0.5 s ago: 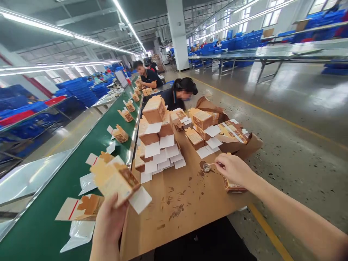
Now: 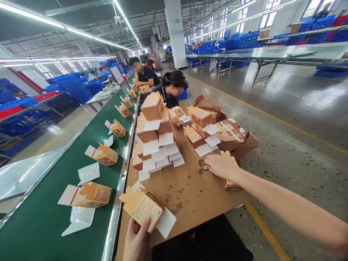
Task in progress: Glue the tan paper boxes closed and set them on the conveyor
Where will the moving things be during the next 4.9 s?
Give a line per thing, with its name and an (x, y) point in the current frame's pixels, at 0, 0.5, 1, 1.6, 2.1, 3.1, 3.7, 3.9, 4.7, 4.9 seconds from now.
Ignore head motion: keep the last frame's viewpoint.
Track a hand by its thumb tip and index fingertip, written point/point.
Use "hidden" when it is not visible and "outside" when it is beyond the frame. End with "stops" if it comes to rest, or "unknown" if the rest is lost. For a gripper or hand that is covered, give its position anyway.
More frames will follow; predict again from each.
tan paper box: (145, 209) (141, 204) (144, 204) (145, 203) (145, 204) (73, 230) (84, 189) stops
tan paper box: hidden hidden hidden (138, 156) (138, 156) (138, 156) (138, 156) (133, 146) (141, 188) (144, 204)
cotton swab glue applicator: (206, 169) (202, 175) (209, 165) (197, 181) (182, 210) (204, 211) (206, 207) (210, 208) (196, 205) (194, 209)
left hand: (146, 214)/(144, 209) (148, 210)/(143, 206) (153, 208)/(145, 204) (156, 208)/(149, 203) (160, 211)/(150, 204) (105, 221)/(75, 240) (132, 159)/(130, 161) (138, 156)/(134, 157) unknown
right hand: (210, 164)/(209, 171) (204, 177)/(203, 185) (211, 164)/(212, 171) (202, 182)/(199, 188) (186, 209)/(184, 221) (210, 214)/(209, 219) (211, 210)/(211, 215) (215, 213)/(213, 216) (203, 207)/(203, 214) (198, 210)/(196, 218)

